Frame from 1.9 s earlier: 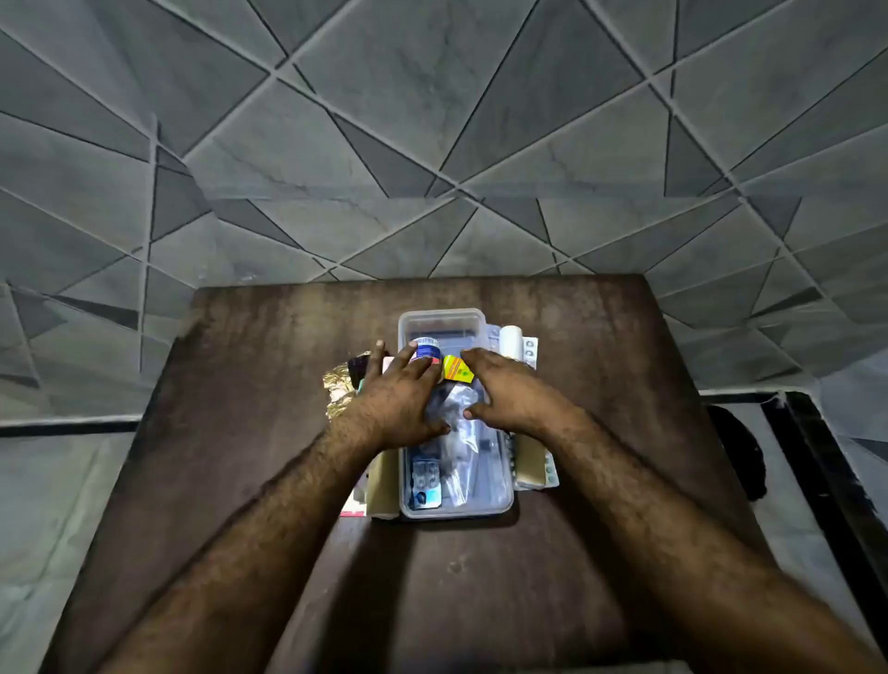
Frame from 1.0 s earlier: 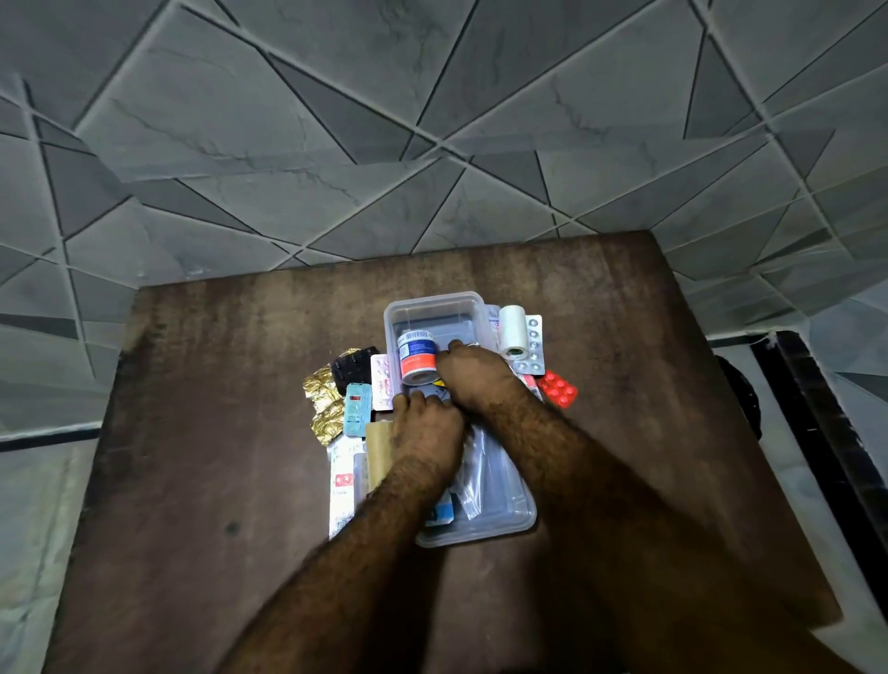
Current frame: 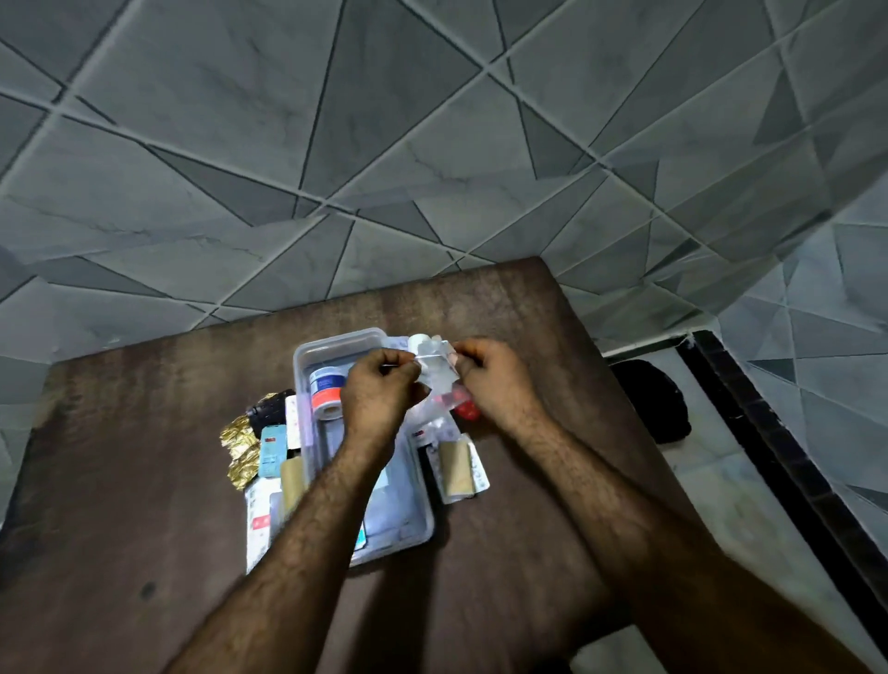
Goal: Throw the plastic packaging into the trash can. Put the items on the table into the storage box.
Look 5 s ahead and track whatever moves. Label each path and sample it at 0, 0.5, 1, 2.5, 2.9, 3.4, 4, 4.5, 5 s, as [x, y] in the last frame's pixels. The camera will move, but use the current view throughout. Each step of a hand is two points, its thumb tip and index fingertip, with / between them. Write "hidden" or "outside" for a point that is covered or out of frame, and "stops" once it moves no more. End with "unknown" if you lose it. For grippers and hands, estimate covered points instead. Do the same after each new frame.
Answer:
clear plastic packaging: [436, 382] [674, 349] [760, 361] [667, 391] [660, 395] [660, 395] hidden hidden hidden
left hand: [413, 370]/[418, 367] [643, 335]/[655, 334] [740, 337]/[731, 348] [679, 395]/[678, 391] [699, 358]/[693, 342] [803, 269]/[788, 238] [729, 237]/[704, 174] [427, 407]/[397, 352] [345, 485]/[321, 437]
right hand: [451, 355]/[439, 357] [678, 342]/[674, 344] [796, 356]/[805, 342] [674, 394]/[669, 386] [708, 362]/[708, 355] [812, 262]/[823, 242] [764, 239]/[767, 187] [482, 382]/[479, 333] [411, 453]/[415, 416]

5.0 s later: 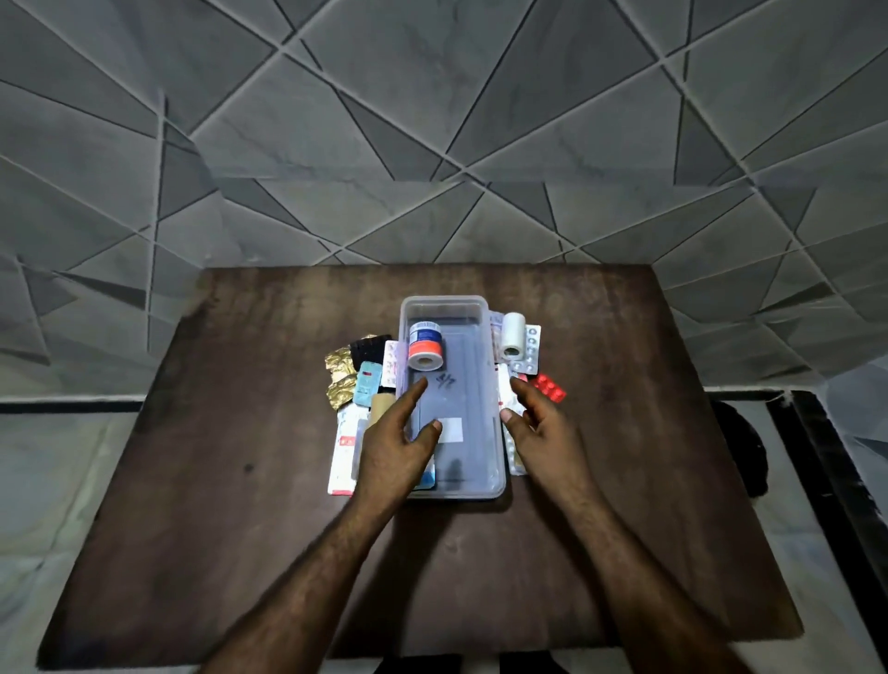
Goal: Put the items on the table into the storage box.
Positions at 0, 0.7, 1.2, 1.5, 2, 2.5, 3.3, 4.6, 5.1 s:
long tan bandage roll: [380, 413] [381, 440] [376, 404] [438, 405] [439, 433] [439, 441] stops
short tan bandage roll: [532, 435] [523, 435] [535, 426] [481, 417] [462, 434] [464, 448] stops
white gauze roll: [513, 333] [513, 333] [513, 333] [513, 333] [513, 333] [513, 333] [511, 326] hidden [458, 338]
teal blister pack: [366, 384] [366, 384] [366, 384] [366, 384] [366, 384] [369, 378] [374, 369] [436, 336] [448, 344]
left hand: [436, 423]/[423, 377] [398, 431]/[376, 423] [390, 394]/[364, 383] [450, 395]/[422, 365] [444, 419]/[425, 406] [415, 361]/[408, 351] [385, 381]/[372, 367] [429, 340]/[430, 332] [441, 344]/[442, 335]
right hand: [500, 412]/[508, 381] [512, 444]/[527, 414] [524, 428]/[532, 399] [470, 422]/[474, 389] [476, 488]/[473, 465] [487, 363]/[488, 366] [494, 332]/[518, 334] [457, 334]/[461, 316] [508, 338]/[507, 344]

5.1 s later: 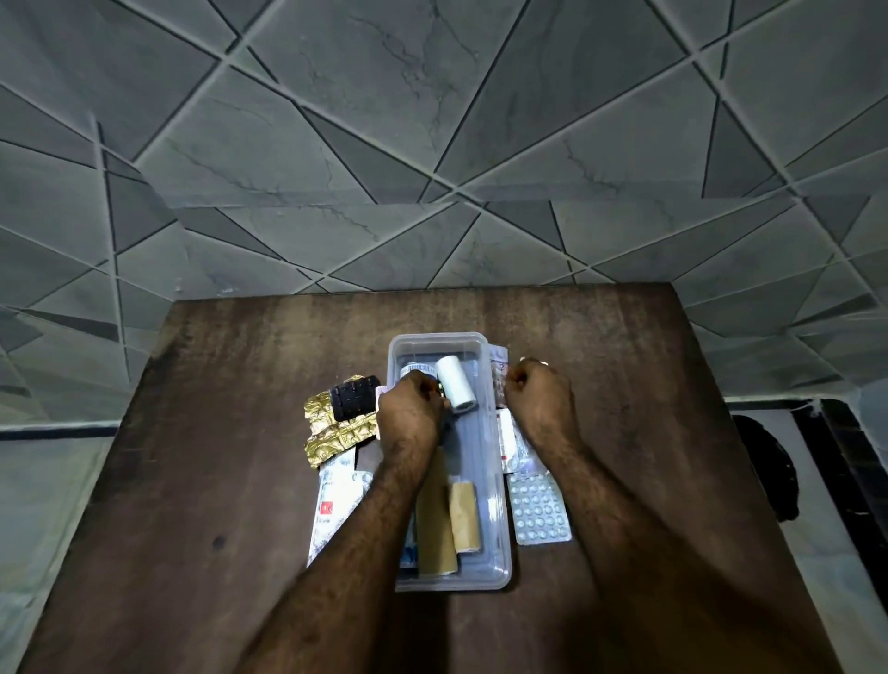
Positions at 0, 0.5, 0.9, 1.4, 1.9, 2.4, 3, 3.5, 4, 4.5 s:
pink blister pack with small red pills: [383, 409] [383, 409] [383, 409] [388, 406] [383, 397] [400, 411] [421, 429] [412, 439] stops
silver blister pack with red-printed back: [533, 385] [531, 382] [522, 381] [513, 396] [521, 389] [473, 398] [456, 427] [456, 441] stops
dark blister pack: [355, 397] [355, 397] [355, 397] [355, 397] [355, 397] [355, 397] [355, 397] [355, 397] [362, 395] [352, 355]
small silver medicine strip: [511, 439] [511, 439] [511, 439] [511, 439] [511, 439] [511, 439] [511, 439] [511, 439] [506, 423] [514, 397]
left hand: [435, 393]/[436, 382] [344, 421]/[338, 414] [361, 461]/[353, 460] [384, 431]/[377, 407] [395, 414]/[386, 411] [403, 434]/[404, 422] [429, 459]/[432, 444] [338, 418]/[333, 407] [373, 416]/[355, 386] [358, 354]/[349, 371]
right hand: [513, 384]/[511, 391] [506, 406]/[533, 403] [509, 412]/[522, 410] [512, 421]/[516, 418] [534, 417]/[533, 408] [482, 425]/[483, 407] [463, 450]/[459, 439] [508, 442]/[517, 442] [498, 445]/[512, 435] [518, 403]/[526, 401]

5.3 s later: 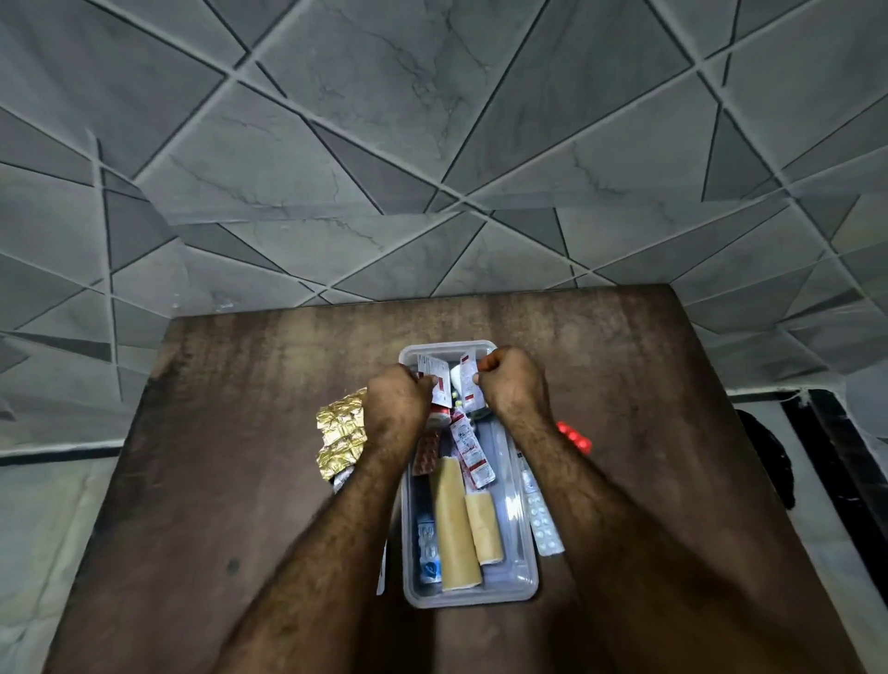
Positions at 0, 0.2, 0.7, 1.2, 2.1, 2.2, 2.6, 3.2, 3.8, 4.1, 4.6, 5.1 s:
gold foil medicine strip: [343, 432] [343, 432] [367, 423] [366, 426] [356, 405] [376, 410] [464, 470] [458, 464] [446, 482] stops
red blister pack: [574, 438] [574, 438] [567, 431] [560, 440] [540, 406] [525, 391] [490, 422] [476, 434] [485, 448] stops
small grey medicine strip: hidden hidden hidden hidden hidden hidden hidden hidden hidden hidden [370, 579] [361, 559]
long silver blister pack: hidden hidden [535, 457] [535, 457] [535, 457] [535, 457] hidden hidden [531, 443] [530, 442] [532, 435] [494, 484]
left hand: [433, 373]/[416, 387] [440, 371]/[418, 389] [366, 448]/[345, 429] [380, 467]/[353, 439] [367, 438]/[329, 409] [385, 445]/[351, 409] [472, 499]/[442, 438] [475, 483]/[448, 434] [393, 502]/[346, 484] [389, 512]/[346, 492] [375, 540]/[335, 519] [352, 531]/[338, 525]
right hand: [477, 374]/[476, 367] [482, 374]/[477, 369] [556, 438]/[563, 425] [549, 450]/[559, 443] [522, 414]/[530, 405] [513, 401]/[517, 393] [497, 415]/[483, 414] [481, 411]/[489, 410] [514, 464]/[539, 460] [523, 468]/[539, 456] [535, 447]/[539, 443] [492, 495]/[484, 474]

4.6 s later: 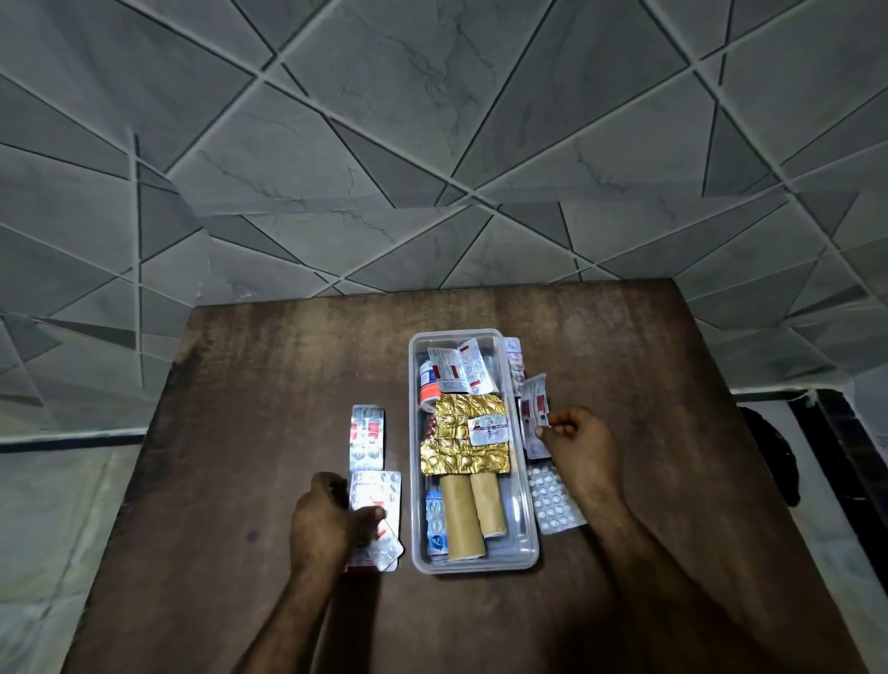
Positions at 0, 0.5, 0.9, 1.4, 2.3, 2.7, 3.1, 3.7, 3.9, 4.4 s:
small grey medicine strip: [380, 548] [372, 528] [436, 508] [437, 515] [439, 528] [439, 528] [439, 528] [439, 528] [439, 528] hidden
long silver blister pack: [534, 416] [497, 458] [478, 452] [479, 465] [496, 492] stops
large medicine strip with red band: [375, 503] [375, 503] [375, 503] [375, 503] [372, 521] [370, 520] [365, 525] [376, 472] [439, 469] [449, 483]
wide silver blister pack with many small pills: [555, 499] [555, 499] [555, 499] [555, 499] [554, 494] [553, 490] [557, 493] [523, 430] [492, 423] [484, 400]
left hand: [385, 513]/[348, 493] [363, 503]/[350, 498] [432, 468]/[426, 457] [460, 472]/[456, 461] [396, 516]/[346, 504] [393, 524]/[345, 497] [351, 514]/[347, 507] [370, 448]/[367, 437] [419, 460]/[414, 447] [435, 475]/[426, 467]
right hand: [537, 428]/[541, 424] [495, 470]/[488, 451] [488, 532]/[479, 504] [479, 544]/[472, 523] [544, 501]/[574, 476] [535, 509]/[571, 469] [571, 491]/[574, 479] [530, 424]/[539, 415] [505, 417]/[513, 408] [510, 390]/[506, 374]

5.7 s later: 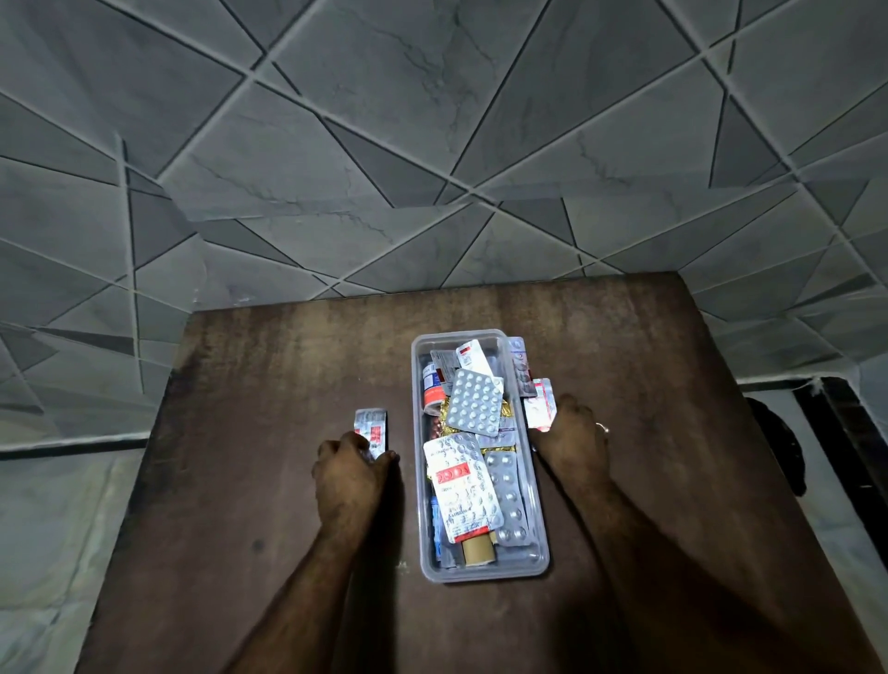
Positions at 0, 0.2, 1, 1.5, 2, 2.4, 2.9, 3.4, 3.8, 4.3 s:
silver medicine strip with red lettering: [370, 431] [371, 431] [425, 393] [442, 393] [450, 398] [445, 403] stops
silver blister pack with red stripe: [540, 404] [551, 413] [506, 363] [493, 351] [473, 363] [481, 376] stops
blister pack with round pink pills: [520, 366] [520, 366] [520, 366] [520, 366] [520, 366] [520, 366] [518, 353] [526, 352] [511, 444] [464, 479]
left hand: [395, 452]/[365, 443] [389, 456]/[366, 446] [443, 416]/[419, 397] [460, 412]/[436, 390] [461, 406]/[442, 385] [388, 403]/[380, 395] [408, 471]/[395, 462] [416, 475]/[409, 470] [408, 486]/[411, 492] [425, 491]/[413, 477]
right hand: [527, 425]/[557, 414] [540, 434]/[564, 423] [514, 384]/[511, 376] [507, 375]/[503, 355] [476, 397]/[474, 390] [532, 371]/[543, 378] [504, 372]/[539, 379] [534, 382]/[538, 377] [517, 460]/[505, 434] [476, 544]/[469, 504]

